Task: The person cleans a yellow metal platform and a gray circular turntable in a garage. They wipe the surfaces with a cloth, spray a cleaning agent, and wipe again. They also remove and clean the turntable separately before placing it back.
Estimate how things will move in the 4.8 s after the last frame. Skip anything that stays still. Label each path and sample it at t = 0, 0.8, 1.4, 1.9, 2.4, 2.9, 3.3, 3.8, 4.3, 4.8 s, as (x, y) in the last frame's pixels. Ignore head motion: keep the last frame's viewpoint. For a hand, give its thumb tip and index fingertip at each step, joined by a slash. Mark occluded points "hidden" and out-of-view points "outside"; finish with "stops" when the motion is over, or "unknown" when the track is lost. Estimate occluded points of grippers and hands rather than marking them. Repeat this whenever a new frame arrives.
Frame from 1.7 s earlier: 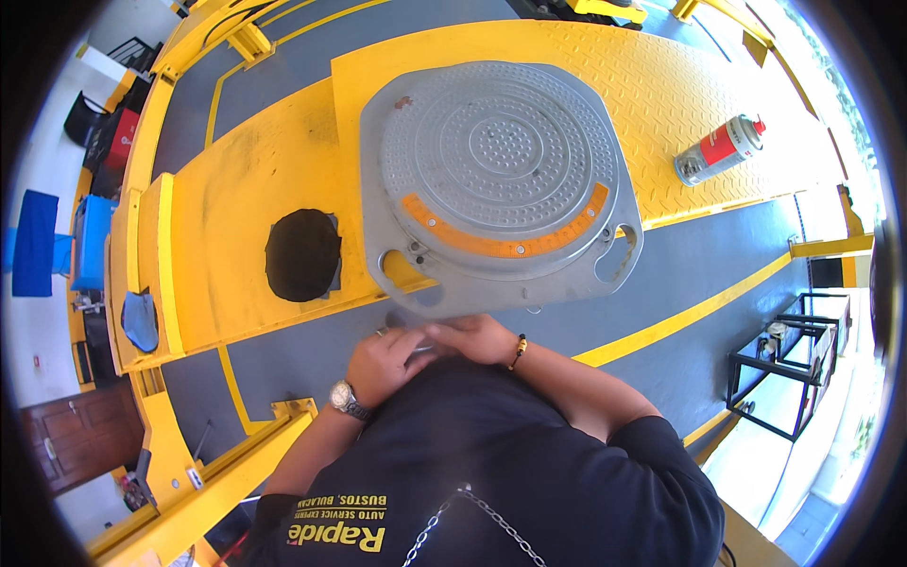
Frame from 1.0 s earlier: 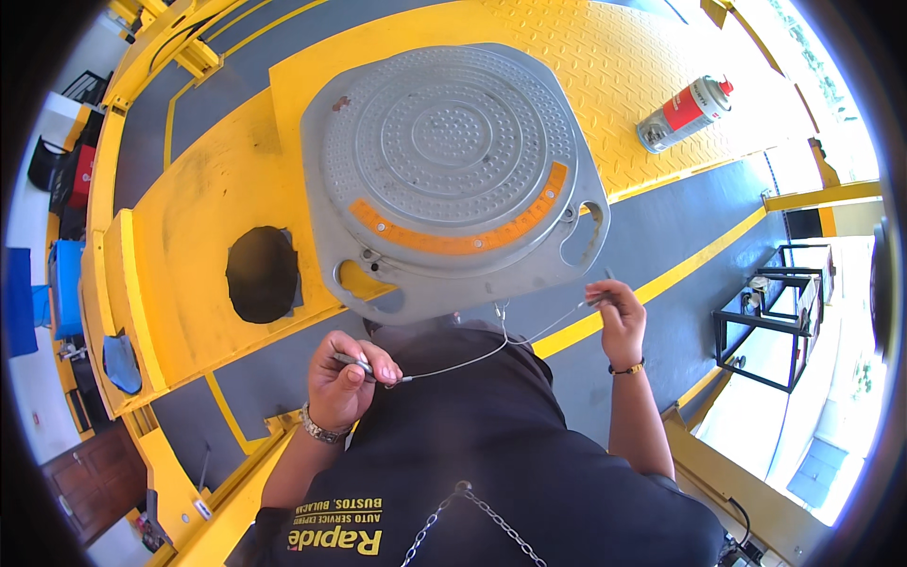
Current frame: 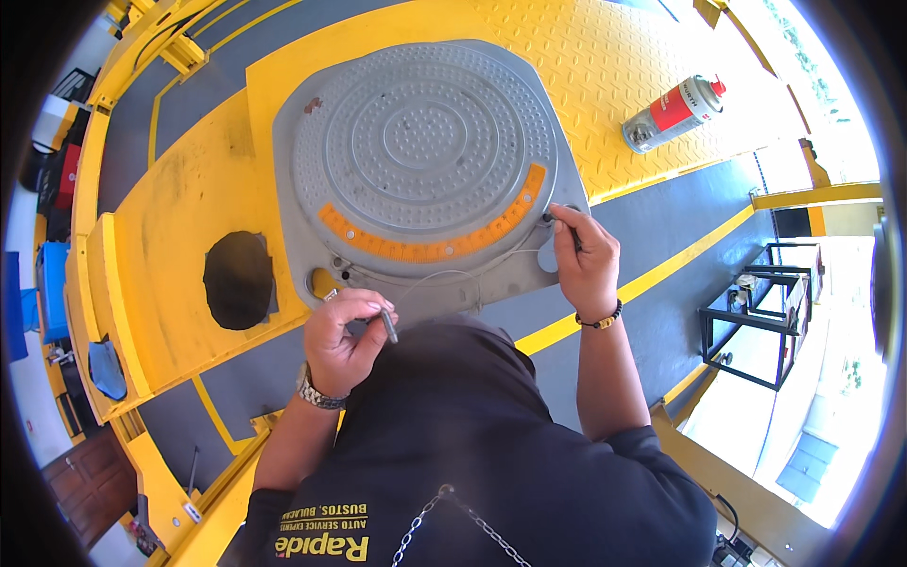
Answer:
metal locking pin on a wire: (388, 326) (365, 306) (372, 287) (374, 287) (377, 288) (370, 296) (329, 314) (348, 305) (322, 294) (335, 274)
left hand: (385, 317)/(373, 308) (379, 291)/(376, 282) (378, 282)/(372, 266) (378, 282)/(373, 266) (378, 284)/(374, 265) (370, 289)/(364, 265) (329, 314)/(315, 273) (335, 292)/(325, 276) (349, 305)/(333, 258) (379, 335)/(336, 251)
right hand: (562, 222)/(557, 207) (562, 215)/(559, 205) (558, 221)/(557, 206) (552, 224)/(548, 205) (559, 220)/(551, 215) (559, 244)/(551, 232) (555, 279)/(565, 251) (429, 344)/(421, 312) (369, 320)/(366, 291) (379, 283)/(367, 265)

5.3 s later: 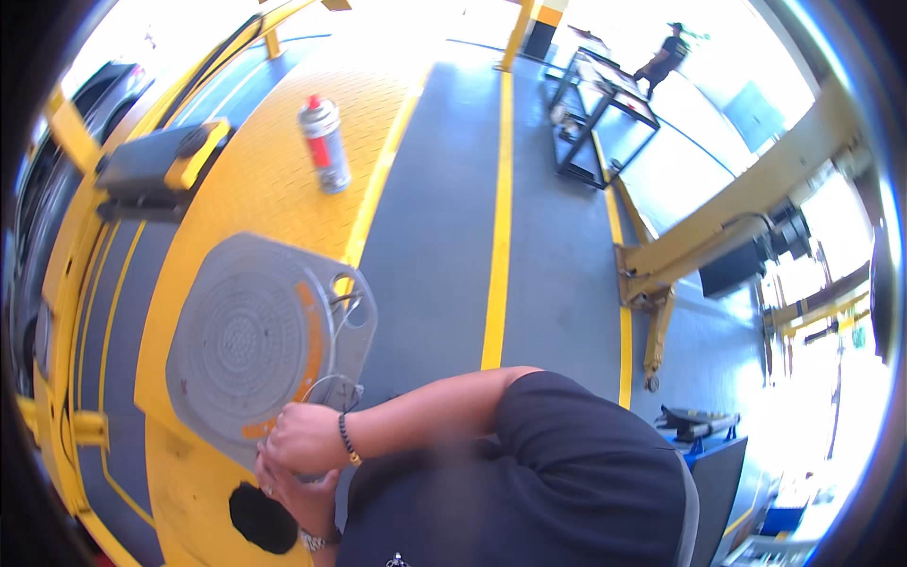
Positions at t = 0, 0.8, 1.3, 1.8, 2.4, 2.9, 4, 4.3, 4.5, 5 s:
gray circular turntable plate: (265, 344) (265, 344) (265, 344) (265, 344) (245, 342) (159, 291) (132, 265) (129, 273) stops
left hand: (337, 465)/(262, 444) (319, 457)/(275, 442) (348, 469)/(316, 453) (340, 462)/(303, 434) (287, 476)/(236, 435) (116, 427)/(99, 369) (53, 350)/(48, 320) (57, 362)/(50, 341) (54, 362)/(51, 328) (51, 356)/(49, 327)
right hand: (293, 459)/(293, 449) (316, 459)/(295, 447) (415, 335)/(389, 312) (390, 320)/(356, 301) (339, 293)/(296, 278) (191, 184)/(150, 187) (127, 147)/(123, 143) (135, 181)/(126, 118) (135, 180)/(122, 122) (275, 173)/(266, 169)

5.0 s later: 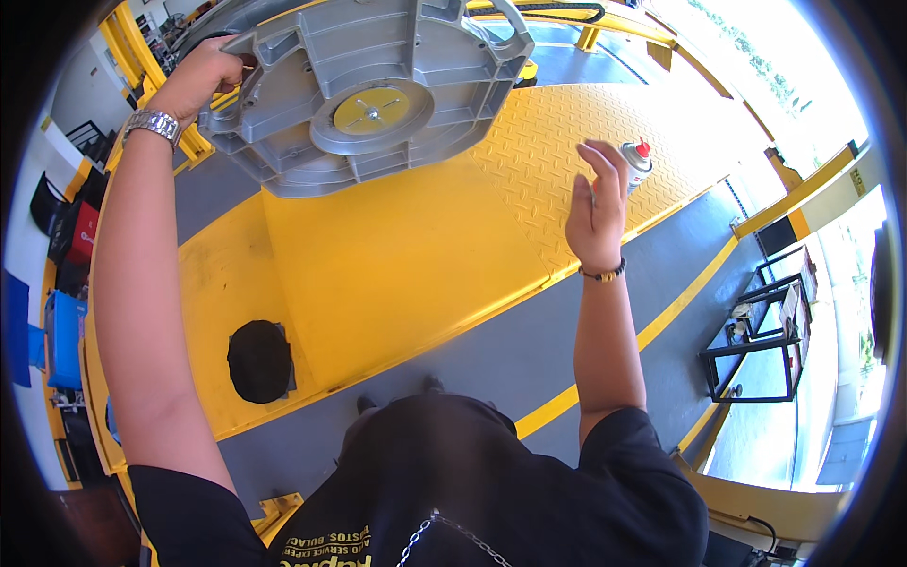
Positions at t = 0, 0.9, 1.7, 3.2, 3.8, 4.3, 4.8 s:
gray circular turntable plate: (368, 96) (391, 87) (385, 94) (378, 87) (383, 99) stops
dark gray cloth: (261, 361) (261, 361) (297, 221) (277, 98) (365, 339) (422, 230) (309, 112)
left hand: (239, 69)/(262, 48) (267, 63)/(264, 67) (274, 48)/(277, 54) (284, 40)/(288, 50) (271, 62)/(285, 56) (297, 47)/(297, 51) (280, 49)/(287, 55)
right hand: (586, 173)/(584, 163) (290, 391)/(284, 384) (346, 183)/(340, 165) (340, 96)/(359, 65) (394, 288)/(376, 292) (455, 240)/(447, 211) (235, 182)/(271, 115)

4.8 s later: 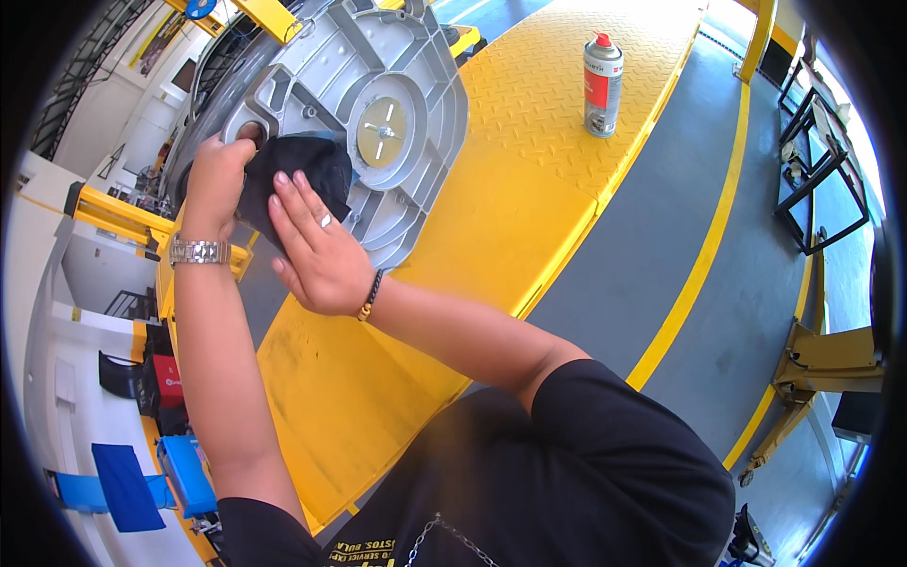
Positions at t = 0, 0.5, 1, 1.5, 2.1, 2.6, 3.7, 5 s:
gray circular turntable plate: (363, 128) (360, 126) (366, 117) (378, 114) (374, 113) (369, 113) (344, 133) (351, 130)
dark gray cloth: (300, 173) (274, 189) (385, 200) (300, 97) (420, 81) (315, 151) (345, 226) (453, 190)
left hand: (248, 141)/(257, 143) (253, 146)/(266, 137) (271, 128)/(275, 146) (279, 128)/(289, 121) (277, 123)/(279, 122) (284, 122)/(286, 130) (267, 137)/(268, 154) (253, 141)/(267, 130)
right hand: (274, 261)/(273, 194) (286, 174)/(292, 131) (374, 184)/(397, 163) (302, 90)/(342, 87) (417, 73)/(427, 89) (322, 158)/(334, 159) (356, 230)/(370, 226) (459, 165)/(456, 174)

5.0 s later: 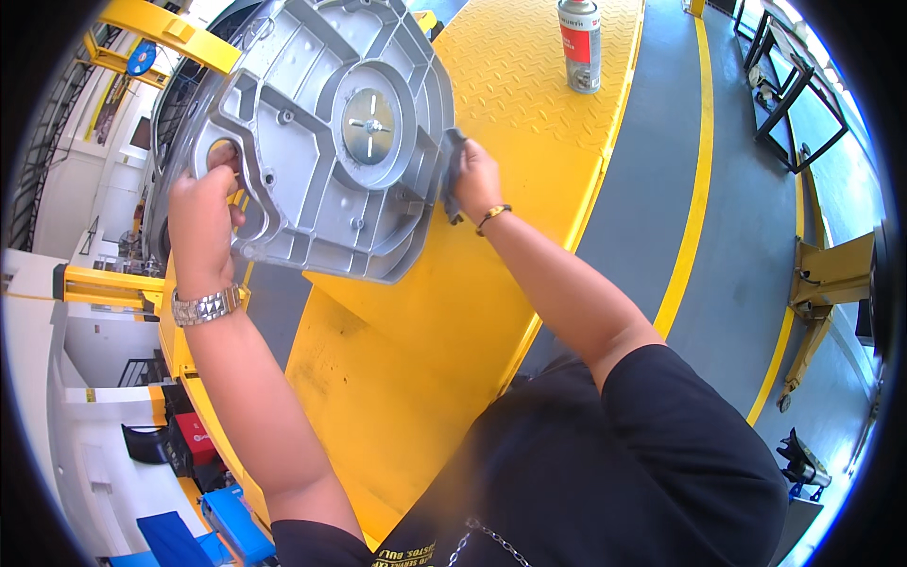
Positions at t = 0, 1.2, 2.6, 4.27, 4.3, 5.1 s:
dark gray cloth: (452, 176) (405, 211) (399, 41) (374, 29) (370, 30) (312, 18)
left hand: (230, 164)/(242, 150) (225, 224)/(227, 202) (207, 242)/(207, 219) (214, 250)/(214, 220) stops
right hand: (454, 149)/(451, 159) (419, 200)/(410, 178) (409, 39)/(420, 15) (382, 35)/(382, 12) (375, 35)/(376, 12) (320, 54)/(316, 26)

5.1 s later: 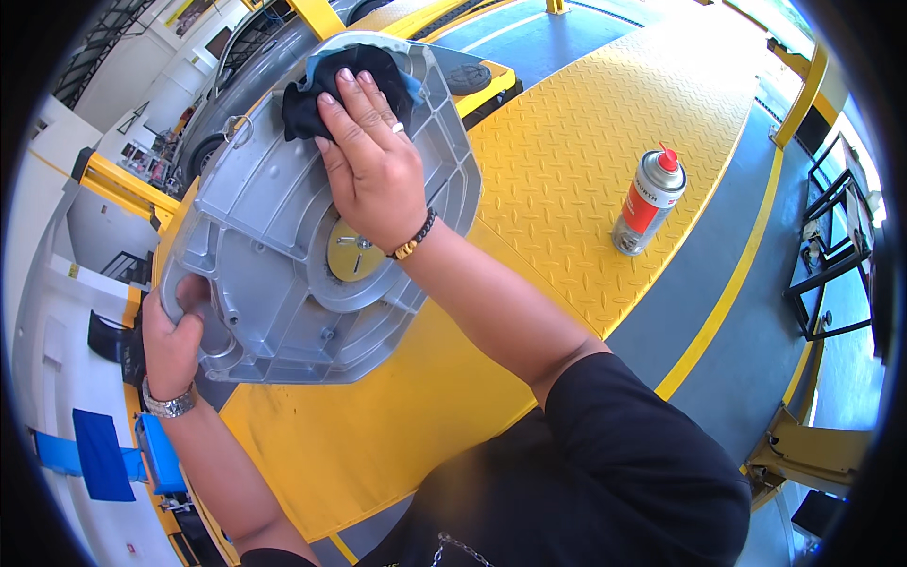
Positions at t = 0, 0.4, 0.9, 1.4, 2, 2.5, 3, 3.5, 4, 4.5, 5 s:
gray circular turntable plate: (326, 227) (327, 224) (326, 223) (328, 220) (324, 221) (326, 222) (335, 246) (349, 235) (348, 246) (347, 244) (351, 229)
dark gray cloth: (340, 85) (319, 70) (474, 97) (462, 173) (469, 201) (411, 315) (460, 294) (366, 348) (406, 374) (377, 348) (503, 213)
left hand: (193, 314)/(200, 283) (195, 310)/(200, 279) (193, 318)/(201, 282) (188, 310)/(192, 272) (186, 279)/(198, 245) (187, 271)/(196, 240) (197, 292)/(204, 265) (194, 291)/(205, 246) (203, 291)/(210, 248) (208, 283)/(203, 222) (214, 302)/(215, 265)
right hand: (338, 137)/(341, 99) (307, 121)/(311, 81) (474, 93)/(478, 78) (467, 167)/(472, 153) (472, 203)/(471, 212) (407, 325)/(414, 322) (463, 264)/(474, 267) (378, 347)/(391, 352) (413, 358)/(414, 359) (374, 374)/(372, 369) (524, 203)/(539, 215)

